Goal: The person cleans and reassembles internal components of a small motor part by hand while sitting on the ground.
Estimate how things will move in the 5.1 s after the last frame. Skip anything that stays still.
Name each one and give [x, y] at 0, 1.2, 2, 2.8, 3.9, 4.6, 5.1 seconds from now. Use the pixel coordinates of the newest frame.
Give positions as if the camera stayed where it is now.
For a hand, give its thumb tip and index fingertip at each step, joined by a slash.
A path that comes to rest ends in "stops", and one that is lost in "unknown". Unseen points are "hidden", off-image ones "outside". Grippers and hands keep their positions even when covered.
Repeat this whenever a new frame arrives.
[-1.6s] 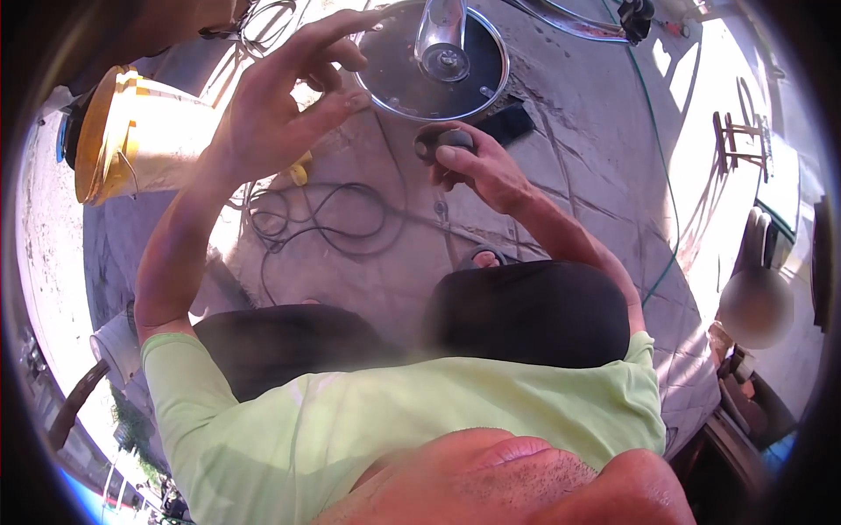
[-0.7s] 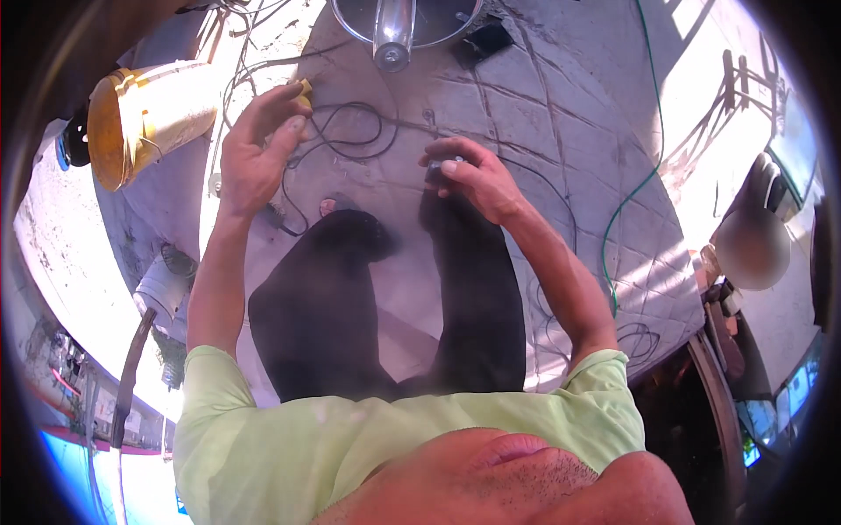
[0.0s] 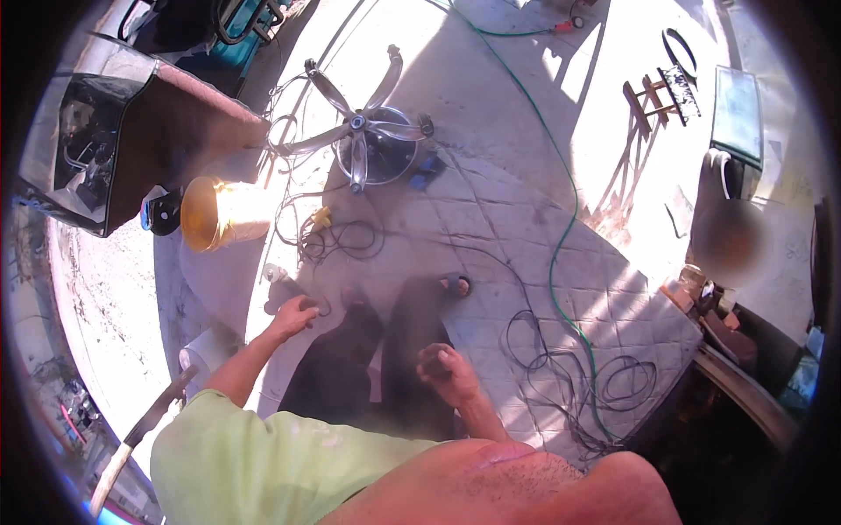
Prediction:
black caster wheel: [435, 366] [633, 86] [621, 36] [608, 15] [621, 18] stops
left hand: [317, 310]/[316, 305] [458, 89]/[449, 93] outside outside [623, 11]/[629, 13] [617, 16]/[611, 16] [621, 15]/[612, 14]
right hand: [443, 353]/[430, 348] [636, 80]/[625, 74] [625, 34]/[617, 31] [610, 19]/[604, 14] [627, 21]/[615, 17] [618, 19]/[613, 23] [621, 20]/[618, 24]

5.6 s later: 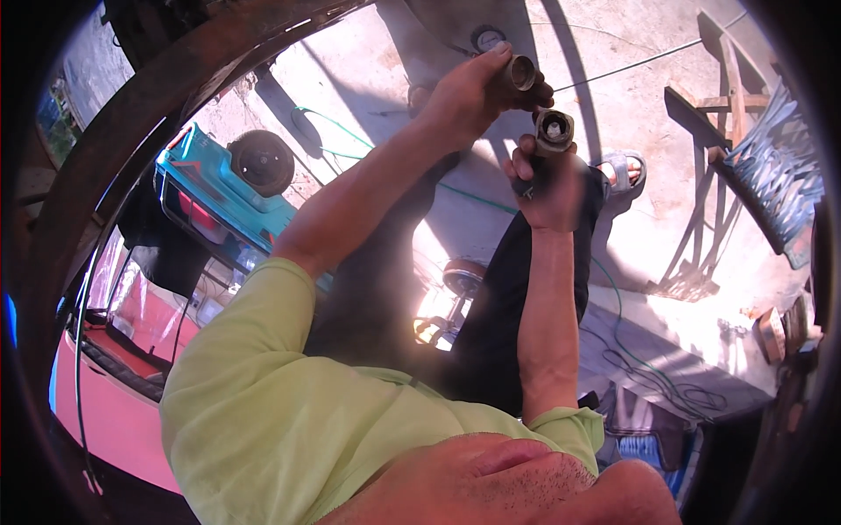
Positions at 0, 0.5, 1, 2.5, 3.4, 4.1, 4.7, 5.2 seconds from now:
black caster wheel: [534, 177] [538, 172] [542, 167] [548, 172] hidden hidden [570, 123] [567, 119]
small beige plastic bottle: [553, 131] [555, 128] [556, 126] [559, 124] hidden [531, 131] [544, 117] [539, 111]
dark round bottle cap: [520, 72] hidden hidden [537, 70] [483, 156] [508, 116] hidden hidden
left hand: [510, 54]/[538, 80] [531, 61]/[552, 89] [523, 48]/[557, 78] [527, 51]/[550, 72] [465, 144]/[498, 151] [495, 110]/[511, 113] [475, 110]/[506, 105] [501, 120]/[500, 103]
right hand: [569, 140]/[540, 125] [535, 135]/[569, 128] [562, 133]/[559, 126] [580, 139]/[556, 117] [546, 195]/[550, 180] [542, 119]/[538, 120] [554, 105]/[552, 113] [551, 101]/[548, 107]

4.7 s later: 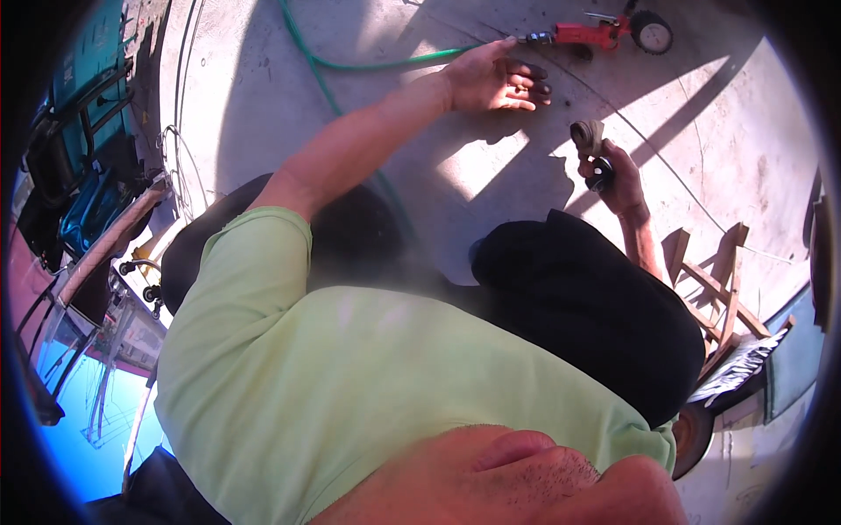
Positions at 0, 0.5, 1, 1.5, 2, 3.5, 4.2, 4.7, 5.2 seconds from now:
black caster wheel: [599, 172] [599, 165] [598, 162] [597, 162] [594, 154] [591, 121] [618, 126] [594, 112] [632, 101]
small beige plastic bottle: [586, 138] [589, 128] [588, 125] [590, 120] [588, 115] [573, 107] stops
handful of small ball bearings: [523, 87] hidden hidden hidden hidden [544, 71] [541, 69] outside hidden
left hand: [515, 41]/[541, 78] [522, 82]/[540, 69] [515, 58]/[524, 54] [482, 13]/[486, 16] [461, 4]/[449, 6] [527, 27]/[569, 50] [535, 32]/[562, 56] outside outside
right hand: [606, 142]/[586, 141] [609, 135]/[588, 133] [609, 133]/[586, 132] [610, 127]/[583, 129] [605, 121]/[582, 124] [574, 126]/[585, 97] [595, 119]/[607, 100] [576, 119]/[576, 106] [606, 93]/[611, 87]

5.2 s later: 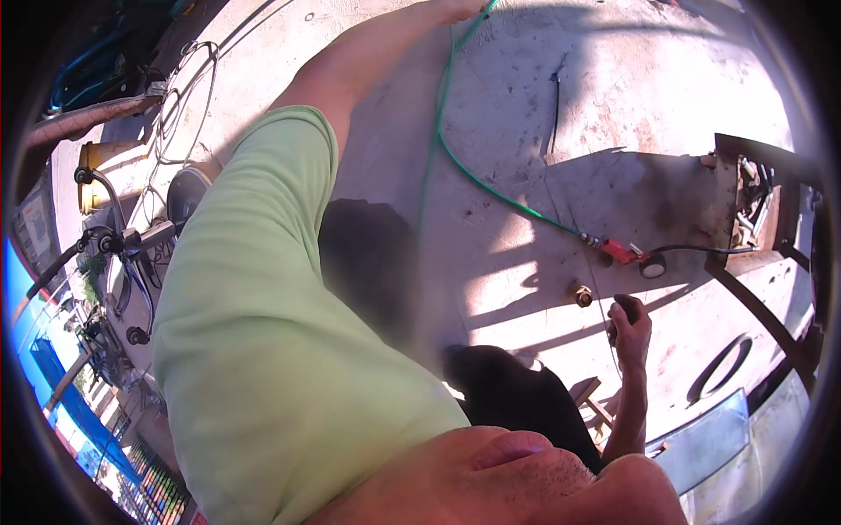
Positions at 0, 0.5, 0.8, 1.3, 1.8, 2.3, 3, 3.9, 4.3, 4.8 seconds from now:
black caster wheel: [624, 315] [584, 358] [584, 358] [597, 337] [594, 411] [586, 422] [586, 298] [521, 241] [514, 243] [518, 249]
small beige plastic bottle: [581, 295] [581, 295] [581, 295] [581, 295] [581, 295] [581, 295] [582, 293] [533, 258] [508, 241] hidden
handful of small ball bearings: hidden hidden hidden hidden hidden hidden hidden [514, 229] [472, 185] [477, 186]
left hand: [480, 7]/[476, 9] [491, 15]/[486, 15] [492, 14]/[487, 12] [491, 8]/[486, 7] [493, 12]/[488, 10] [507, 7]/[503, 4] [489, 123]/[484, 129] [513, 241]/[515, 228] [487, 160]/[492, 182] [469, 143]/[504, 178]
right hand: [614, 305]/[616, 299] [579, 350]/[579, 343] [579, 349]/[579, 343] [591, 329]/[589, 324] [603, 396]/[599, 394] [592, 405]/[587, 403] [570, 300]/[592, 285] [504, 246]/[527, 225] [504, 251]/[521, 232] [504, 248]/[516, 233]

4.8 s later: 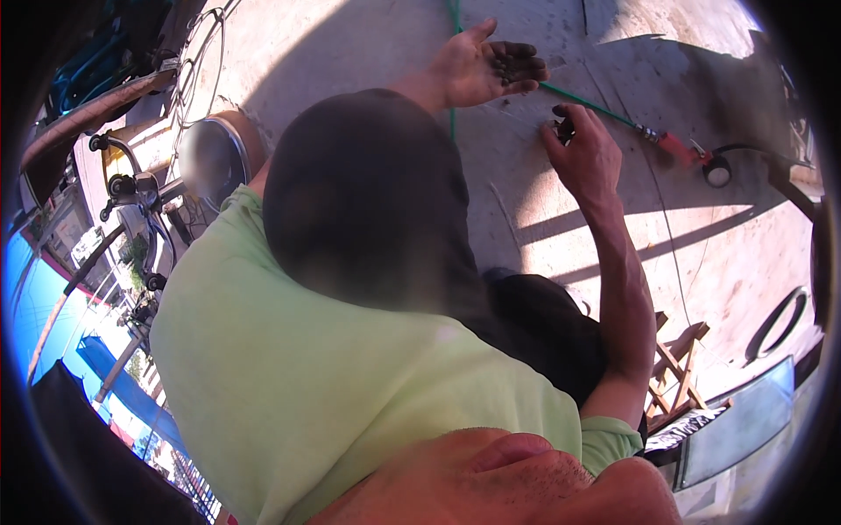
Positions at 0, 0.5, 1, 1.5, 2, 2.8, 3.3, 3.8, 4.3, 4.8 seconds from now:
black caster wheel: [565, 129] [529, 91] [525, 95] [522, 101] [531, 103] [604, 121] [566, 134] [564, 132] [559, 131] [575, 116]
handful of small ball bearings: [506, 66] [518, 72] [518, 77] [516, 80] [519, 79] [519, 77] [515, 77] [504, 54] [485, 40] [491, 48]
left hand: [487, 23]/[535, 54] [503, 30]/[550, 65] [503, 35]/[545, 68] [505, 42]/[544, 74] [508, 41]/[545, 72] [509, 40]/[541, 68] [517, 46]/[542, 72] [502, 24]/[528, 41] [469, 9]/[502, 25] [479, 15]/[507, 32]
right hand: [549, 128]/[559, 111] [521, 96]/[534, 84] [521, 106]/[535, 92] [518, 112]/[531, 100] [521, 105]/[535, 98] [591, 118]/[598, 115] [558, 135]/[566, 129] [558, 133]/[564, 124] [502, 96]/[502, 94] [567, 125]/[574, 115]

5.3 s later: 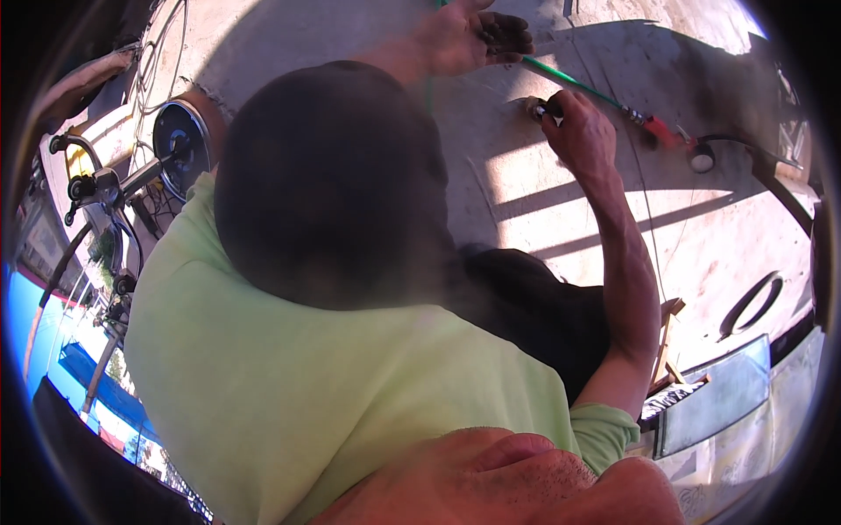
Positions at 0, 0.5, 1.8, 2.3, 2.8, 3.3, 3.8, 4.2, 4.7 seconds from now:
black caster wheel: [553, 109] [538, 74] [550, 112] [530, 83] [527, 78] [536, 77] [543, 75] [553, 74] [569, 108]
handful of small ball bearings: [495, 34] [515, 67] [504, 60] [514, 70] stops
left hand: outside/[513, 18] [521, 26]/[548, 64] [516, 28]/[536, 56] [535, 35]/[554, 69] [531, 43]/[553, 76] [531, 39]/[547, 72] [530, 36]/[550, 70] [534, 46]/[550, 74] [526, 34]/[540, 61]
right hand: [548, 114]/[556, 108] [531, 74]/[542, 60] [550, 115]/[554, 110] [516, 81]/[527, 64] [517, 81]/[528, 66] [525, 79]/[539, 72] [535, 75]/[545, 70] [544, 73]/[554, 68] [558, 111]/[568, 107]

